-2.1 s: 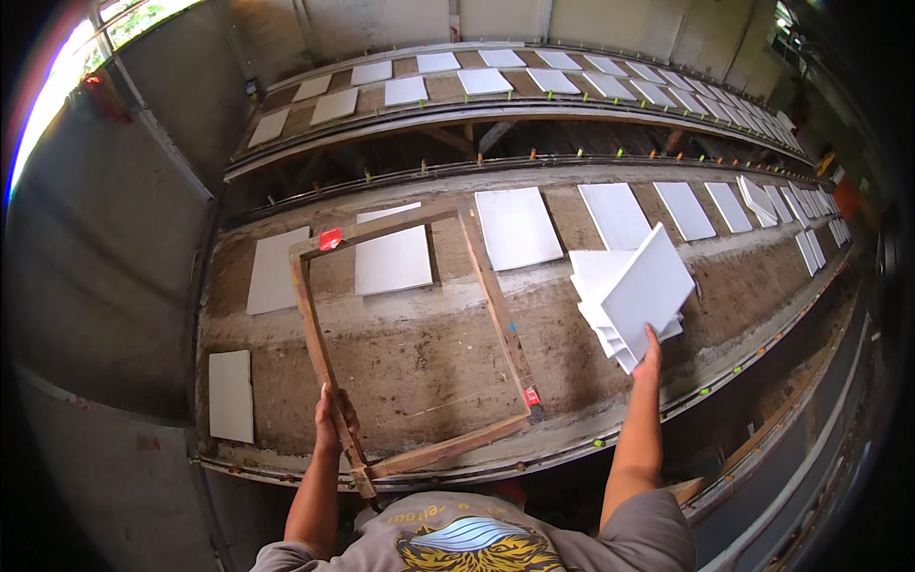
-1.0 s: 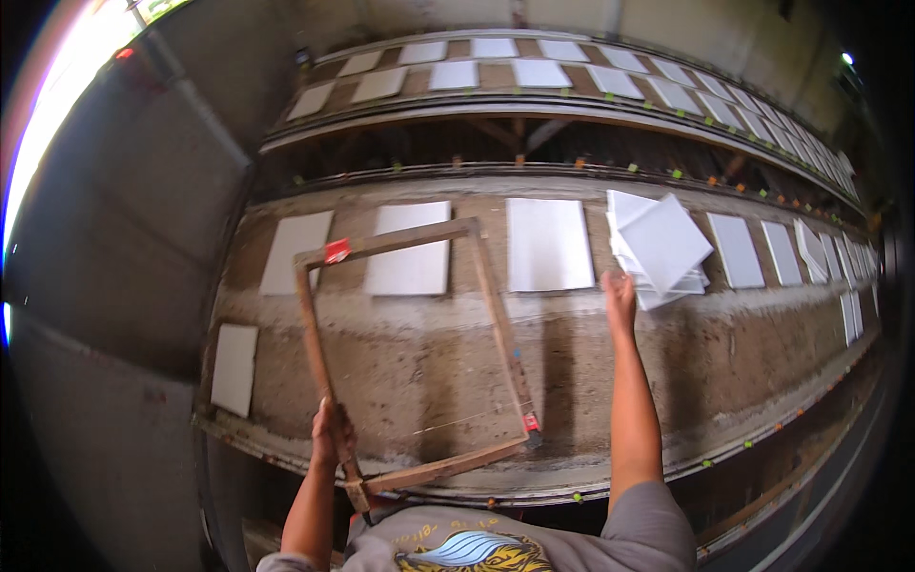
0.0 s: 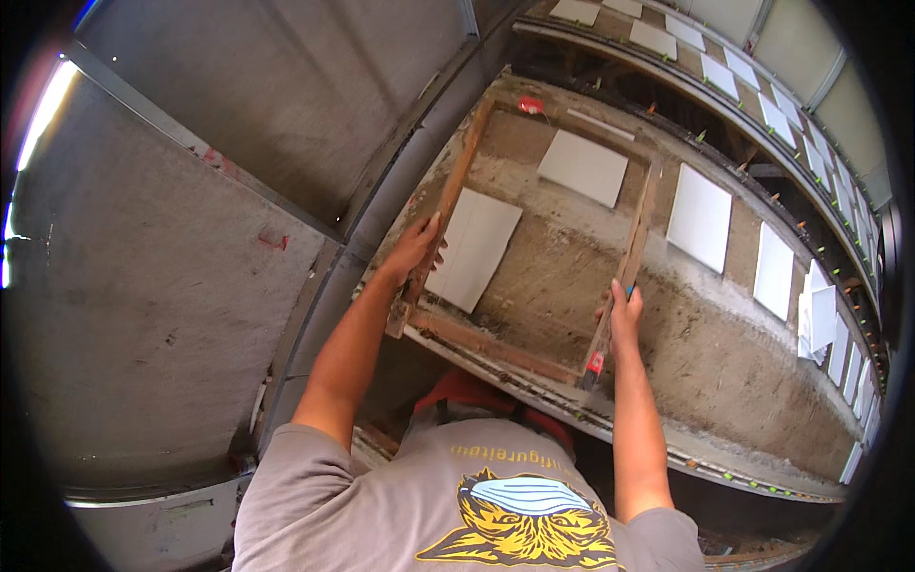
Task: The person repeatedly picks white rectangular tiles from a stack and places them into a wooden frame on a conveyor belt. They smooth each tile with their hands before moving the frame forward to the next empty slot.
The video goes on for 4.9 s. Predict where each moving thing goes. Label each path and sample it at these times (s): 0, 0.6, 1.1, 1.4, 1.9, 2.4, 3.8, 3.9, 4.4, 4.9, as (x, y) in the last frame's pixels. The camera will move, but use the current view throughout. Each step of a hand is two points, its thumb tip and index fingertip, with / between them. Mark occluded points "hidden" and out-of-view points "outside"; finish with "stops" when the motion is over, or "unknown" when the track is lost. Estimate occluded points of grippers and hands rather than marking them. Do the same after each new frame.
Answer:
wooden frame with red tape: (532, 240) (479, 226) (499, 244) (487, 243) stops
white rectangular tile: (472, 249) (472, 249) (472, 249) (472, 249) (471, 249) (547, 200) (542, 269) (543, 269) (542, 270) (489, 232)
left hand: (438, 216)/(443, 225) (391, 210)/(402, 217) (414, 224)/(420, 226) (411, 225)/(416, 230) (415, 229)/(413, 225) (398, 258)/(399, 240) (397, 264)/(396, 241) stops
right hand: (616, 281)/(615, 288) (547, 259)/(551, 264) (557, 274)/(571, 278) (519, 267)/(549, 263) (491, 265)/(529, 272) (592, 227)/(588, 232) (582, 264)/(574, 279) (582, 264)/(573, 279) (585, 267)/(578, 284) (540, 230)/(549, 239)

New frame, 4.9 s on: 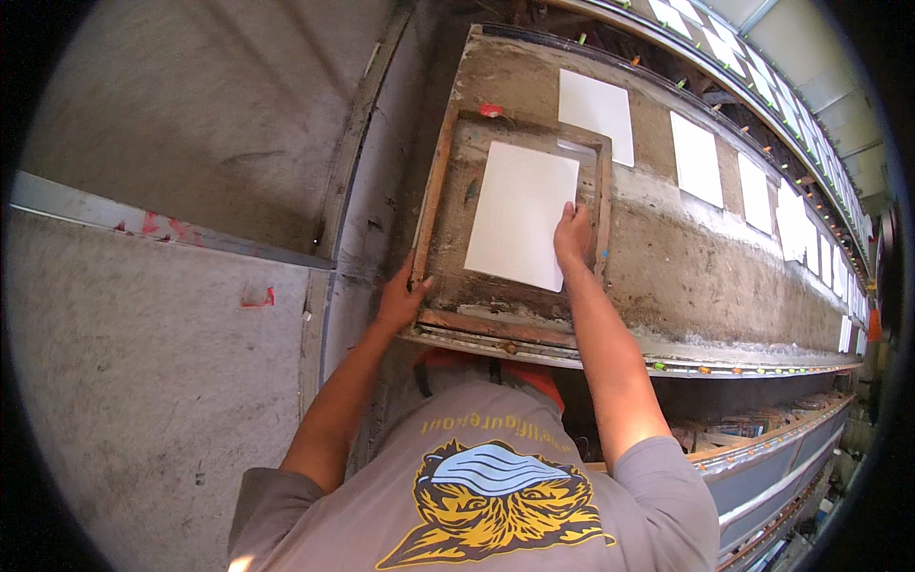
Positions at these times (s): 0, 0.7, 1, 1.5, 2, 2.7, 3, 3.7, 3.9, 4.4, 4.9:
white rectangular tile: (522, 216) (501, 223) stops
left hand: (430, 280)/(413, 250) (434, 282)/(416, 251) (434, 281)/(417, 250) (433, 282)/(416, 252) (432, 283)/(415, 252) (432, 281)/(415, 251) (432, 281)/(414, 250) (432, 263)/(414, 238) (496, 234)/(490, 206) stops
right hand: (570, 202)/(575, 207) (543, 209)/(552, 215) (531, 213)/(555, 208) (523, 215)/(554, 205) (522, 215)/(553, 204) (522, 216)/(553, 206) (521, 216)/(553, 206) (519, 217)/(552, 208) (518, 217)/(550, 207) (502, 223)/(529, 200) (504, 221)/(527, 194)

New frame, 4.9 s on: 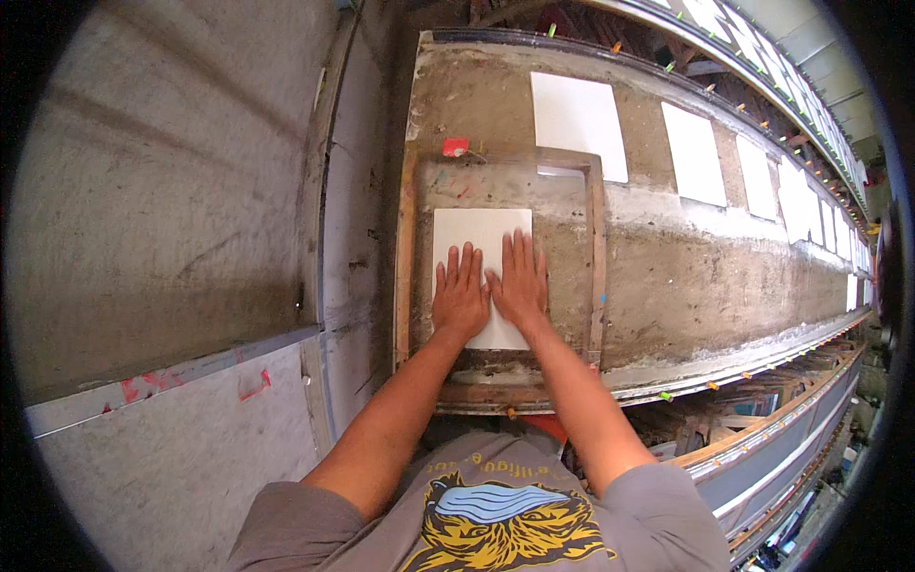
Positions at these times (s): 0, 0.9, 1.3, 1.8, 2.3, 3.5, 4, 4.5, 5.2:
wooden frame with red tape: (500, 272) (500, 272) (500, 272) (500, 272) (500, 272) (574, 262) (634, 272) (642, 278) (644, 282)
left hand: (487, 285)/(475, 252) (493, 287)/(475, 254) (489, 287)/(474, 253) (487, 287)/(471, 254) (468, 283)/(449, 251) (470, 301)/(463, 307) (555, 307)/(541, 316) (568, 313)/(553, 321) (572, 316)/(558, 314)
right hand: (489, 268)/(511, 233) (454, 240)/(455, 211) (484, 232)/(509, 199) (493, 262)/(516, 229) (554, 246)/(577, 222) (652, 287)/(671, 265) (688, 296)/(700, 276) (690, 301)/(702, 282) (691, 301)/(701, 284)

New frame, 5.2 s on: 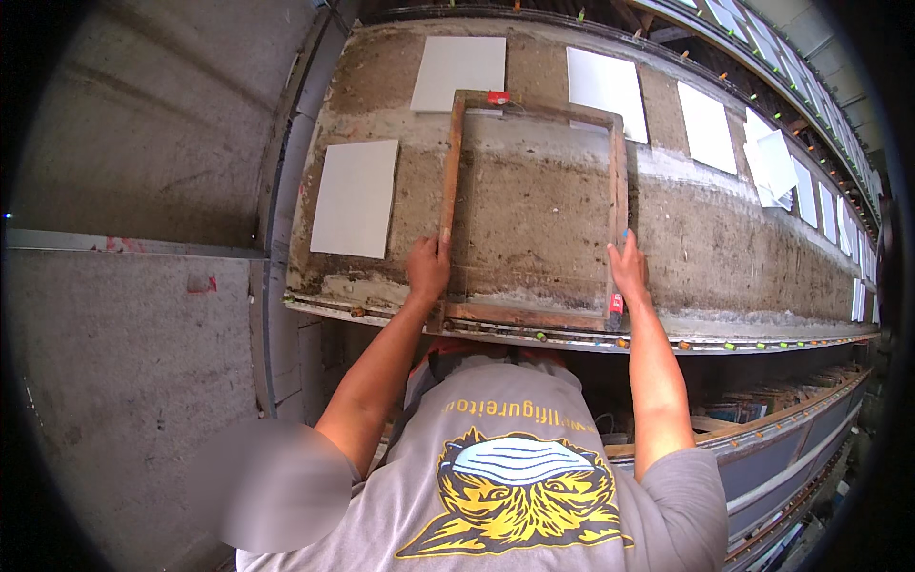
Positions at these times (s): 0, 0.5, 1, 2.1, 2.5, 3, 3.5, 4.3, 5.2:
white rectangular tile: (773, 164) (773, 164) (773, 164) (773, 164) (773, 164) (775, 164) (739, 147) (551, 169) (521, 205)
left hand: (445, 237)/(439, 239) (449, 239)/(440, 235) (449, 235)/(433, 223) (478, 219)/(453, 203) (614, 241)/(593, 214) (593, 248)/(577, 221) (640, 206)/(614, 186) (506, 195)/(488, 173) (488, 230)/(470, 209)
right hand: (610, 245)/(628, 229) (611, 247)/(630, 231) (607, 249)/(626, 236) (622, 238)/(631, 232) (736, 205)/(733, 212) (762, 193)/(758, 195) (731, 210)/(729, 205) (581, 183)/(598, 161) (551, 213)/(572, 193)

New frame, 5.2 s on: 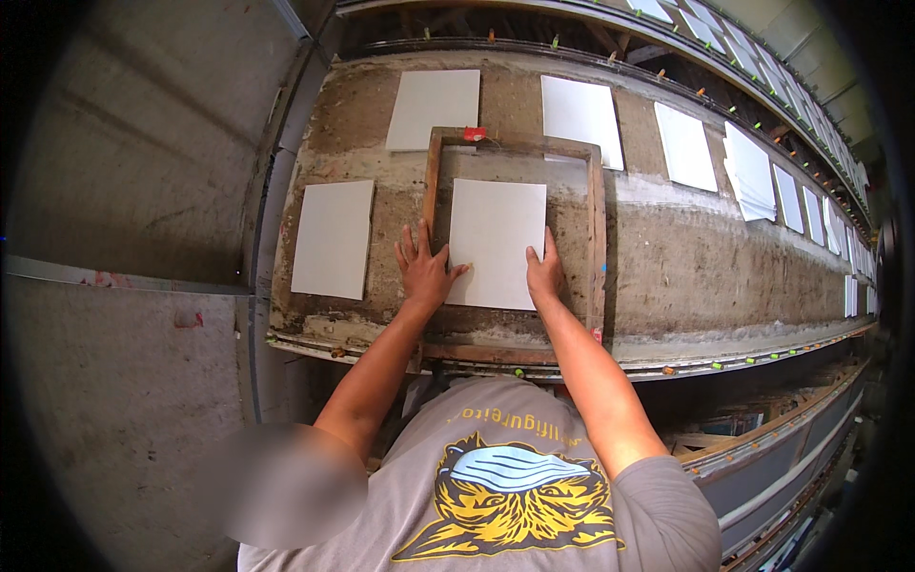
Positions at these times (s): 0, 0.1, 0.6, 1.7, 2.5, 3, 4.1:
left hand: (465, 268)/(447, 248) (463, 269)/(445, 251) (459, 274)/(444, 259) (490, 260)/(481, 228) stops
right hand: (528, 247)/(549, 226) (529, 250)/(547, 228) (528, 259)/(547, 238) (524, 259)/(544, 239) (503, 223)/(525, 194) (492, 227)/(498, 199) (459, 227)/(470, 199)

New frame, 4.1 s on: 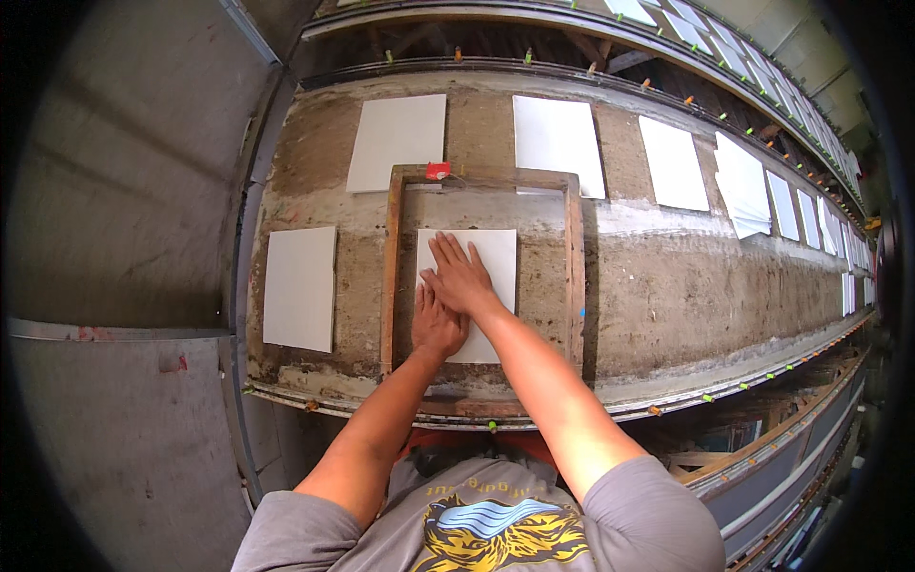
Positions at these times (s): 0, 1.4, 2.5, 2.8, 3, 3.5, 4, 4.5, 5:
wooden frame with red tape: (483, 289) (483, 289) (483, 289) (484, 291) (484, 290) (489, 281) (575, 261) (616, 277) (621, 283)
left hand: (467, 307)/(450, 273) (467, 305)/(449, 273) (434, 291)/(409, 268) (393, 310)/(376, 308) (392, 309)/(378, 310) (388, 306)/(378, 307) (478, 282)/(460, 282) (543, 303)/(527, 305) (547, 314)/(534, 320)
right hand: (428, 272)/(439, 240) (480, 249)/(506, 220) (527, 306)/(553, 273) (561, 316)/(591, 294) (561, 318)/(585, 298) (577, 308)/(598, 286) (651, 293)/(668, 272) (674, 299)/(687, 280) (676, 307)/(687, 287)

